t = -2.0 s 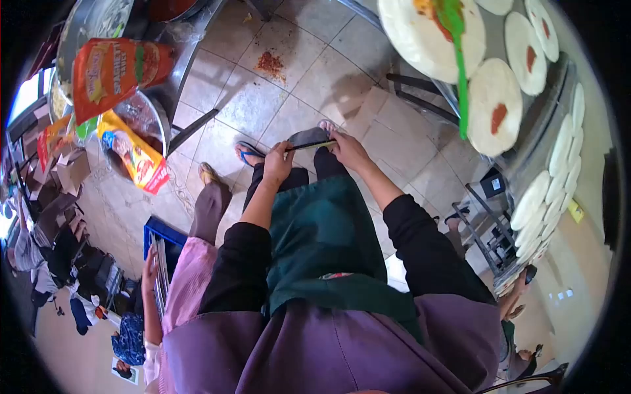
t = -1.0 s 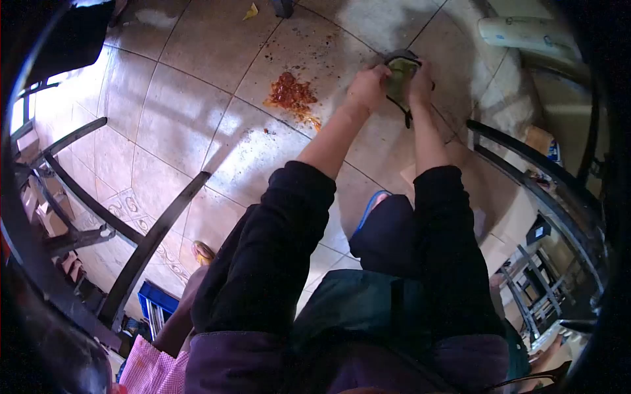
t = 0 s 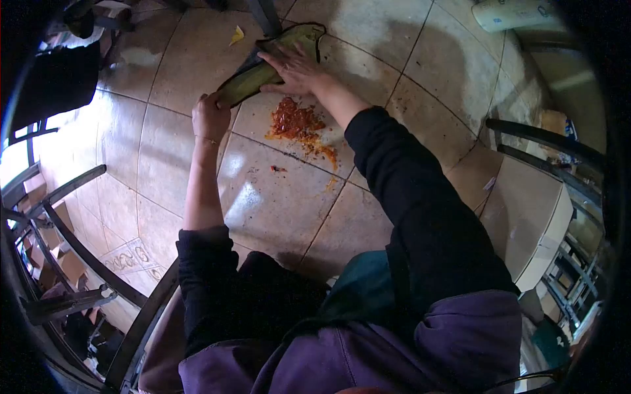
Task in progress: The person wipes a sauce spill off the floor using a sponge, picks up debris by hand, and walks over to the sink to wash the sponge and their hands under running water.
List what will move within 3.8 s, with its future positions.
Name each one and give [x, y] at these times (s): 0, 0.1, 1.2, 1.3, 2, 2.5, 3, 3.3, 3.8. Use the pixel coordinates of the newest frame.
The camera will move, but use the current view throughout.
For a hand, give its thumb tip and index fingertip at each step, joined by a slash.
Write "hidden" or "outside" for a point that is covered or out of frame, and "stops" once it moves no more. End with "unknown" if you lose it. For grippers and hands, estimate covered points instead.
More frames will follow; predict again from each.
green cleaning cloth with dark edging: [268, 64] [266, 67] [262, 73] [261, 72] [269, 95] [278, 117] [265, 121] [269, 121] [304, 137]
left hand: [221, 99]/[223, 92] [220, 104]/[223, 98] [213, 103]/[210, 108] [211, 101]/[208, 107] [223, 137]/[222, 134] [277, 170]/[268, 162] [283, 159]/[257, 126] [290, 167]/[273, 135] [295, 177]/[306, 156]
right hand: [265, 88]/[262, 53] [266, 86]/[259, 54] [288, 88]/[274, 53] [289, 87]/[279, 44] [304, 98]/[306, 89] [299, 124]/[286, 99] [273, 131]/[258, 112] [286, 130]/[271, 120] [319, 156]/[307, 146]

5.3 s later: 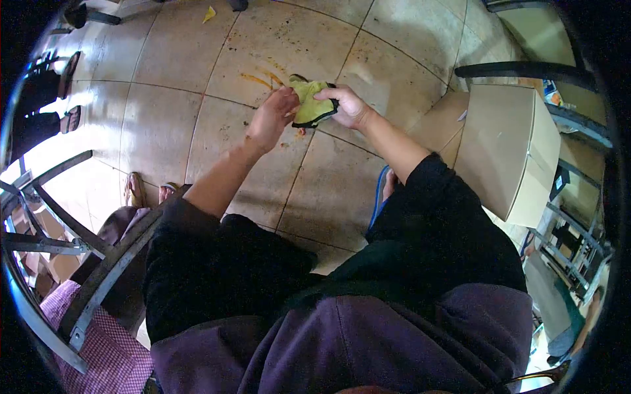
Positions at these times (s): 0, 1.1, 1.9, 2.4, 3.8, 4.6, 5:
green cleaning cloth with dark edging: [311, 102] [268, 41] [238, 38] [275, 110] [285, 146] [300, 128] [331, 97]
left hand: [282, 92]/[295, 91] [193, 73]/[189, 64] [201, 23]/[208, 17] [198, 43]/[200, 39] [181, 67]/[184, 58] [173, 63]/[177, 58] [187, 62]/[190, 55]
right hand: [318, 94]/[305, 92] [260, 56]/[255, 41] [241, 56]/[226, 50] [284, 113]/[264, 106] [278, 166]/[270, 154] [299, 125]/[293, 115] [339, 94]/[331, 87]

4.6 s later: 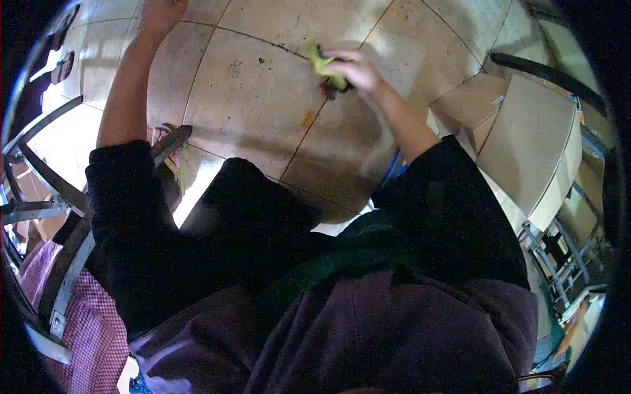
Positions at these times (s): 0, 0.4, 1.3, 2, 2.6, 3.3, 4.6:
green cleaning cloth with dark edging: [327, 71] [365, 46] [366, 53] [383, 29] [370, 59] [302, 118] [252, 66]
left hand: outside outside outside outside outside outside [177, 94]/[180, 87]
right hand: [327, 68]/[320, 56] [374, 44]/[367, 36] [380, 65]/[365, 50] [382, 40]/[388, 26] [369, 72]/[376, 56] [321, 132]/[308, 121] [270, 75]/[257, 63]

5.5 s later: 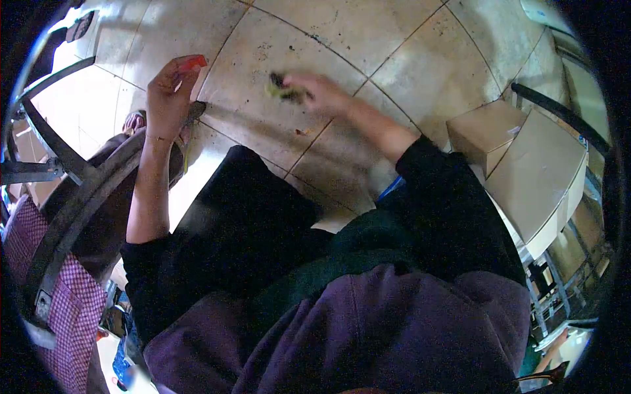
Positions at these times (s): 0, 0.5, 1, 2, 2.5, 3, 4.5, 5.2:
green cleaning cloth with dark edging: [283, 88] [271, 103] [266, 119] [391, 63] [364, 70] [376, 91] [387, 60] [364, 51]
red and yellow plastic wrapper scraps: [193, 63] [180, 68] [175, 76] [202, 55] [230, 15] [238, 20] outside outside
left hand: [199, 66]/[201, 59] [184, 71]/[186, 64] [178, 81]/[181, 71] [205, 60]/[210, 52] [231, 19]/[232, 12] [239, 25]/[241, 18] outside outside
right hand: [302, 94]/[285, 82] [288, 102]/[266, 101] [282, 113]/[265, 117] [393, 60]/[380, 50] [367, 75]/[359, 63] [388, 98]/[376, 92] [404, 53]/[381, 46] [371, 44]/[352, 36]

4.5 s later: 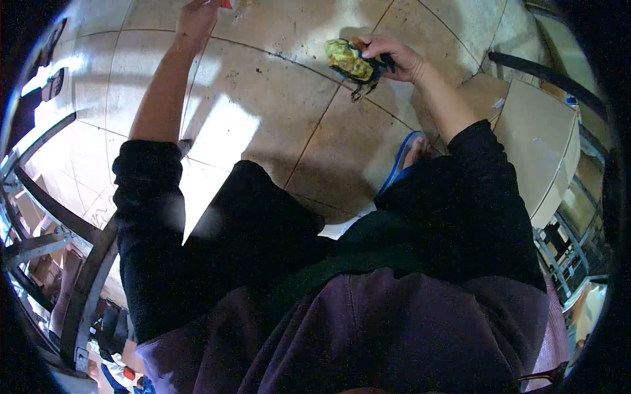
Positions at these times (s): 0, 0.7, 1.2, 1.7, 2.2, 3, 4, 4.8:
green cleaning cloth with dark edging: [353, 64] [328, 61] [412, 237] hidden outside outside [496, 362] [485, 353]
red and yellow plastic wrapper scraps: [226, 4] outside [267, 206] hidden outside [492, 365] [507, 332] [503, 325]
left hand: [218, 5]/[218, 3] outside [263, 201]/[257, 207] unknown
right hand: [367, 54]/[344, 50] [333, 51]/[313, 46] [419, 223]/[400, 210] unknown

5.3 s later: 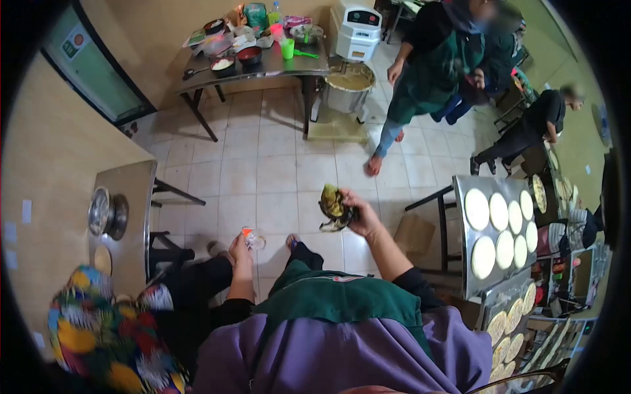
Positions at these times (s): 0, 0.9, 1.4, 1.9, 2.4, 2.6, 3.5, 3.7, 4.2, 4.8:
green cleaning cloth with dark edging: [335, 207] [326, 75] [390, 87] [438, 75] [450, 56] [450, 50] outside outside outside outside
red and yellow plastic wrapper scraps: [249, 235] [275, 65] [274, 53] hidden hidden hidden hidden hidden hidden hidden
left hand: [242, 226]/[243, 227] [271, 64]/[267, 64] [274, 53]/[270, 48] [393, 65]/[395, 64] [425, 40]/[426, 38] outside outside outside outside outside
right hand: [346, 201]/[337, 190] [330, 70]/[325, 71] [397, 86]/[395, 86] [443, 74]/[440, 74] [454, 55]/[451, 56] [454, 49]/[451, 50] outside outside outside outside

